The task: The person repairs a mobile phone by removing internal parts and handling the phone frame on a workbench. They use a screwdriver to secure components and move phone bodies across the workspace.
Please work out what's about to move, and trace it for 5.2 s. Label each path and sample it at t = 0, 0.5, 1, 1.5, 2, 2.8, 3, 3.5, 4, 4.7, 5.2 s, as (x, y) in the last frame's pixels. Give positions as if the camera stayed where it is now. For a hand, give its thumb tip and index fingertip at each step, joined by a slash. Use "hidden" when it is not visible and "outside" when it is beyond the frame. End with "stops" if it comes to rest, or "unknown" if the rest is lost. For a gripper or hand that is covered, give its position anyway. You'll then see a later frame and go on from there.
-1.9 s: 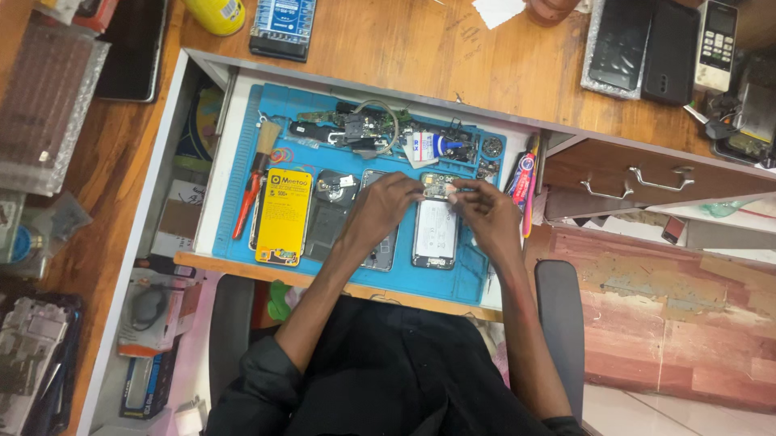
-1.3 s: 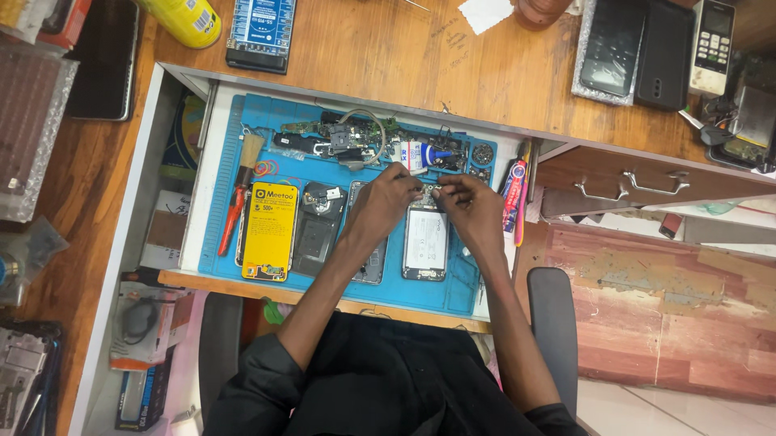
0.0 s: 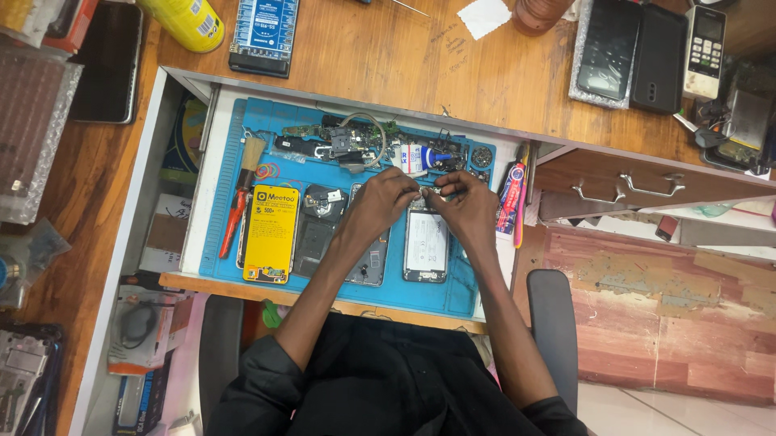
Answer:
left hand: (418, 196)/(416, 189) (412, 196)/(418, 183) (355, 245)/(356, 230) (347, 269)/(366, 264) (349, 268)/(370, 268) (395, 238)/(398, 232) (412, 220)/(413, 215) (403, 208)/(407, 192) (352, 247)/(355, 233) stops
right hand: (428, 194)/(440, 184) (428, 195)/(440, 187) (425, 192)/(440, 184) (432, 192)/(438, 187) (404, 244)/(406, 237) (404, 251)/(404, 240) (416, 234)/(418, 226) (434, 195)/(437, 184) (428, 191)/(429, 184) (427, 193)/(428, 184) (428, 198)/(431, 185)

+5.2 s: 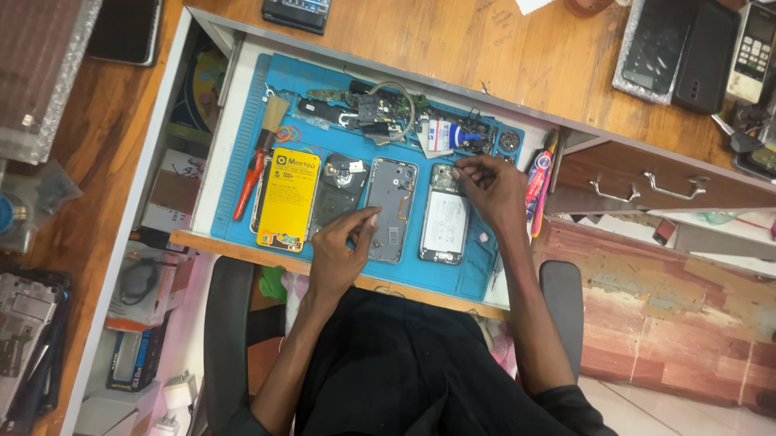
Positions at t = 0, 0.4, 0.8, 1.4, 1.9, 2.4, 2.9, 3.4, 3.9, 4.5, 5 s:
left hand: (377, 223)/(379, 207) (378, 243)/(378, 230) (369, 245)/(373, 232) (381, 240)/(383, 235) (426, 225)/(430, 213) (430, 212)/(431, 204) (428, 209)/(426, 202) (427, 207)/(426, 200) (424, 208)/(423, 200) (390, 183)/(386, 175) (387, 185)/(380, 179)
right hand: (456, 174)/(460, 162) (453, 169)/(456, 159) (455, 165)/(459, 157) (442, 227)/(442, 214) (437, 220)/(432, 215) (455, 184)/(458, 176) (450, 183)/(453, 172) (445, 186)/(445, 176) stops

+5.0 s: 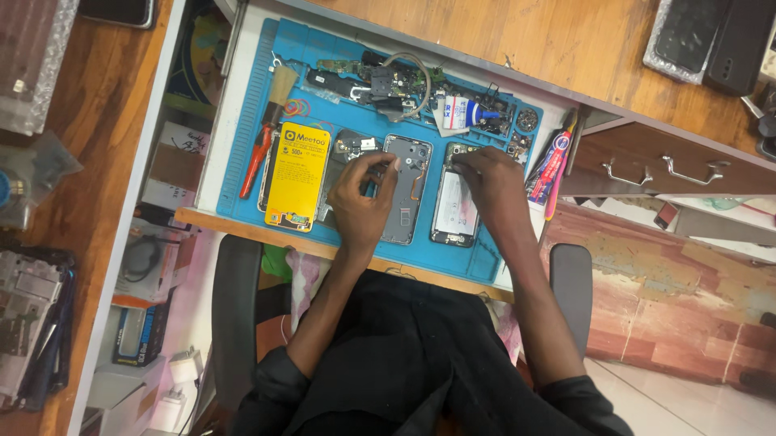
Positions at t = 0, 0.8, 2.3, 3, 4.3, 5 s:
light blue phone frame: (401, 190) (399, 190) (356, 176) (478, 191) (472, 195) (470, 192)
left hand: (397, 164)/(389, 157) (413, 229)/(388, 197) (344, 216)/(361, 202) (455, 218)/(454, 214) (457, 188)/(450, 171) (455, 187)/(448, 168)
right hand: (460, 168)/(456, 157) (419, 198)/(414, 180) (415, 206)/(428, 158) (500, 195)/(516, 169) (466, 162)/(501, 153) (457, 167)/(497, 152)

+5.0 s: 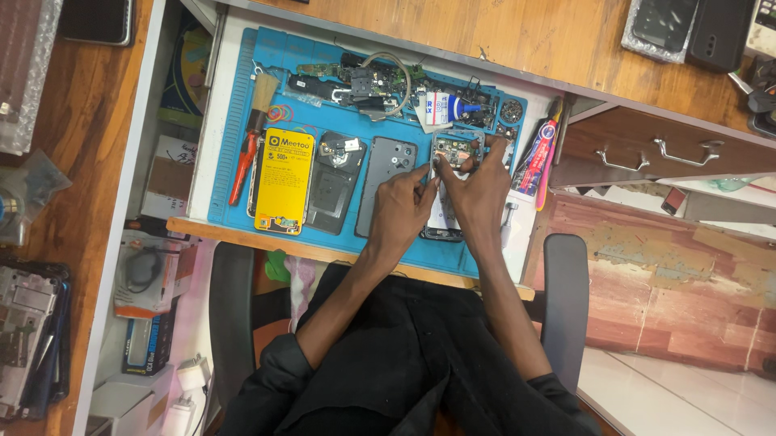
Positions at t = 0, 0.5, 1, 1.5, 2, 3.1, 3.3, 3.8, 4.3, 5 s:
left hand: (438, 181)/(431, 162) (437, 182)/(431, 161) (437, 183)/(428, 162) (438, 182)/(429, 160) (438, 184)/(432, 155) (435, 181)/(429, 155) (435, 182)/(431, 155) (432, 212)/(417, 172) (429, 215)/(424, 179) (423, 213)/(430, 171)
right hand: (439, 162)/(478, 144) (436, 160)/(469, 148) (437, 161)/(461, 147) (437, 158)/(463, 145) (439, 161)/(465, 144) stops

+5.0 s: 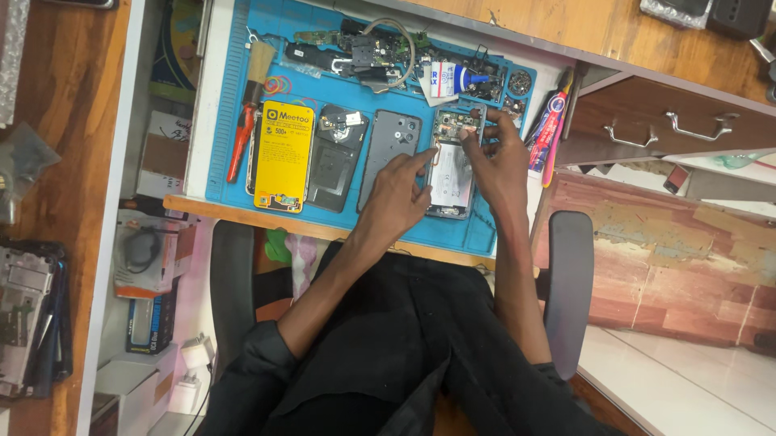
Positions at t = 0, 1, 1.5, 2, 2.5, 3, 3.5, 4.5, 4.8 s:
light blue phone frame: (455, 163) (468, 197) (428, 180) (464, 179) (463, 172) (410, 175) (295, 165) (195, 193) (193, 194)
yellow Meetoo phone screen: (284, 156) (284, 156) (284, 156) (284, 156) (284, 156) (284, 156) (284, 156) (275, 158) (264, 162)
left hand: (427, 191)/(435, 146) (432, 220)/(444, 178) (405, 203)/(412, 166) (420, 200)/(436, 161) (444, 181)/(443, 157) (401, 177)/(402, 164) (311, 167)/(318, 151) (200, 186)/(206, 171) (195, 188)/(204, 171)
right hand: (461, 132)/(475, 114) (469, 152)/(460, 147) (428, 178)/(424, 163) (452, 157)/(446, 154) (455, 155)/(451, 148) (485, 148)/(484, 137) (467, 152)/(472, 133) (293, 165)/(294, 97) (279, 174)/(280, 111)

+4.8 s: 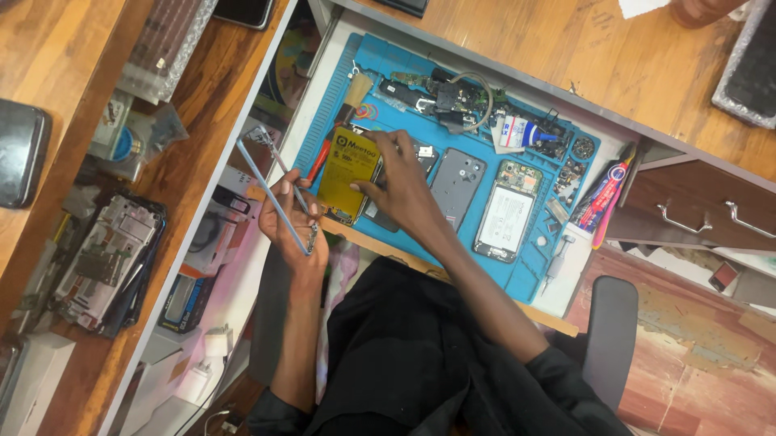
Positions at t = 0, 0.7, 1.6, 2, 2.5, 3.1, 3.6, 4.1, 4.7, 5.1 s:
light blue phone frame: (280, 190) (277, 190) (306, 183) (311, 180) (316, 185) (328, 179) (516, 202) (519, 207) stops
white glue tube with blue cap: (519, 133) (519, 133) (519, 133) (519, 133) (516, 133) (554, 129) stops
left hand: (284, 186)/(294, 173) (284, 187)/(293, 176) (309, 179)/(314, 172) (311, 179)/(319, 172) (316, 178)/(319, 171) (326, 175)/(329, 170) (490, 206)/(494, 180) (498, 219)/(504, 195) (496, 212)/(509, 185) (493, 212)/(501, 189)
right hand: (354, 189)/(369, 137) (370, 170)/(388, 130) (362, 172)/(367, 118) (353, 172)/(369, 117) (516, 153)/(527, 117) (551, 149)/(573, 118) (563, 182)/(524, 181) (521, 185)/(542, 174) (519, 176)/(544, 168) (517, 175)/(539, 171)

